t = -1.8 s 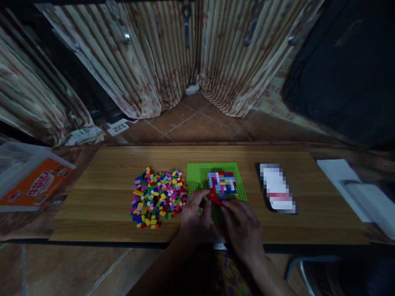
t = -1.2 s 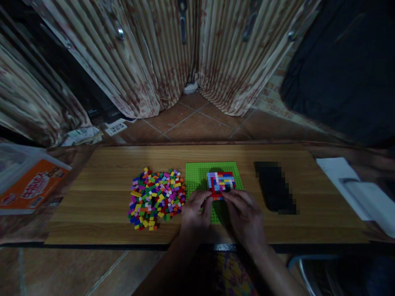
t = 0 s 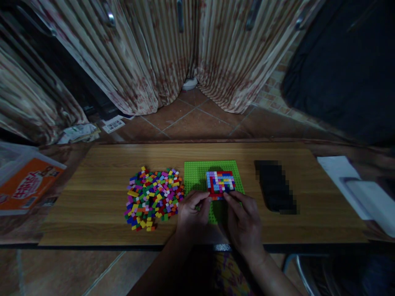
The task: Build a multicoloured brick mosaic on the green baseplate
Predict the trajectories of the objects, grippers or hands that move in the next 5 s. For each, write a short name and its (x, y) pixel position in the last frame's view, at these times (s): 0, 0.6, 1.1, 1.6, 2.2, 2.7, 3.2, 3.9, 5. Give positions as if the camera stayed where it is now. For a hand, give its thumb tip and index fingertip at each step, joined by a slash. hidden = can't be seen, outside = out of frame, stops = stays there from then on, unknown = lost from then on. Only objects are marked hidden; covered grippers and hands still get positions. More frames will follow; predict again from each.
red brick piece: (215, 195) (215, 195) (215, 196) (230, 193) stops
left hand: (209, 198)/(212, 197) (209, 198)/(212, 197) (209, 200)/(213, 198) (224, 197)/(226, 195) (219, 197)/(220, 195) (219, 199)/(221, 191) (219, 203)/(225, 194) stops
right hand: (230, 204)/(222, 194) (230, 205)/(222, 193) (230, 205)/(223, 194) (242, 195)/(237, 190) (236, 196)/(234, 192) stops

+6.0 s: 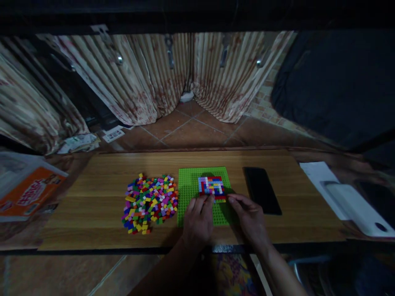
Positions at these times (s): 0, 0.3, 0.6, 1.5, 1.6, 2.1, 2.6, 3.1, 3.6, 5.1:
small orange brick: hidden hidden hidden hidden hidden (188, 184) (233, 192) (216, 192) (214, 191) hidden
left hand: (209, 208)/(214, 196) (212, 210)/(217, 198) (215, 211)/(217, 200) (214, 211)/(217, 202) (214, 212)/(218, 205) (211, 212)/(216, 205) (209, 209)/(216, 199) (209, 208)/(215, 198) (209, 208)/(215, 198) (214, 210)/(218, 194)
right hand: (228, 199)/(227, 196) (231, 198)/(229, 195) (200, 197)/(196, 195) (176, 194)/(175, 195) (176, 193)/(175, 195) (188, 186)/(188, 187) (232, 195)/(231, 189) (219, 194)/(216, 192) (216, 192)/(214, 190) (217, 191)/(220, 188)

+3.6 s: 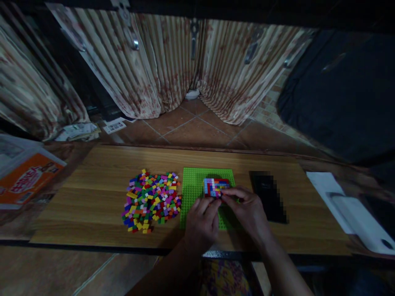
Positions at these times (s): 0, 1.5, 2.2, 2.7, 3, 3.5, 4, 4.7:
small orange brick: (220, 194) hidden (208, 202) stops
left hand: (215, 211)/(221, 201) (220, 214)/(225, 198) (193, 205)/(197, 193) (177, 185)/(183, 183) (180, 183)/(183, 184) (220, 194)/(226, 192) (222, 194)/(226, 195) (223, 193)/(228, 196)
right hand: (224, 195)/(221, 193) (224, 194)/(227, 191) (238, 197)/(238, 195) (236, 202)/(232, 199) stops

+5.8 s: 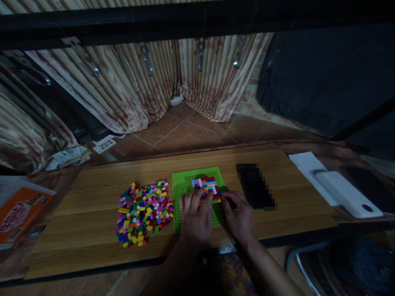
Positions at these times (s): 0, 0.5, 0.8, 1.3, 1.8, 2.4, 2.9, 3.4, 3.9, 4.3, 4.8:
small yellow brick: hidden hidden hidden hidden hidden hidden hidden (165, 211) (166, 204) (178, 204) (194, 203)
left hand: (209, 206)/(214, 195) (209, 205)/(214, 194) (209, 205)/(214, 195) (183, 228)/(184, 211) (115, 227)/(110, 213) (108, 219)/(111, 208) (108, 217)/(114, 208) (109, 215)/(114, 207) (110, 214)/(114, 208) stops
right hand: (224, 198)/(219, 196) (223, 199)/(219, 197) (223, 199)/(220, 197) (222, 200)/(219, 199) (220, 209)/(217, 204) (149, 219)/(139, 216) (144, 209)/(144, 210) (165, 212)/(167, 205) (165, 205)/(163, 204) (162, 202)/(154, 199) (196, 207)/(191, 202)

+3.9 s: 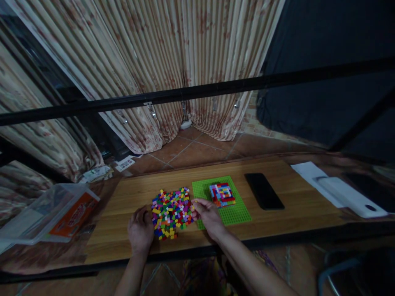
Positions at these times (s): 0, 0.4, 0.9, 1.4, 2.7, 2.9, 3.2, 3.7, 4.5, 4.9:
small yellow brick: (193, 201) (202, 201) (215, 201) (231, 195) (230, 195) (230, 196) hidden hidden hidden hidden
right hand: (193, 201)/(190, 202) (187, 203)/(181, 200) (216, 203)/(211, 200) (234, 196)/(228, 195) (235, 196)/(229, 195) (237, 199)/(229, 199) (237, 203)/(227, 198) (238, 206)/(225, 198) (215, 215)/(209, 211) (197, 224)/(192, 222)

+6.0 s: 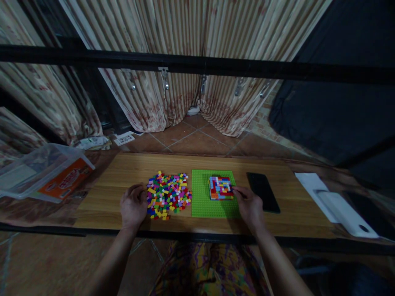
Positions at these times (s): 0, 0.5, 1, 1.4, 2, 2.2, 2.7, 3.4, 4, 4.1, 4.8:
small red-orange brick: hidden hidden hidden hidden hidden hidden hidden hidden (188, 194) (188, 194) (228, 189)
right hand: (234, 190)/(232, 189) (232, 189)/(232, 188) (231, 189)/(232, 188) (235, 189)/(235, 189) (202, 207)/(197, 205) (195, 204)/(188, 204) (188, 201)/(184, 204) (194, 197)/(188, 197) (191, 194)/(188, 197) (191, 194)/(187, 197) (230, 189)/(228, 190)

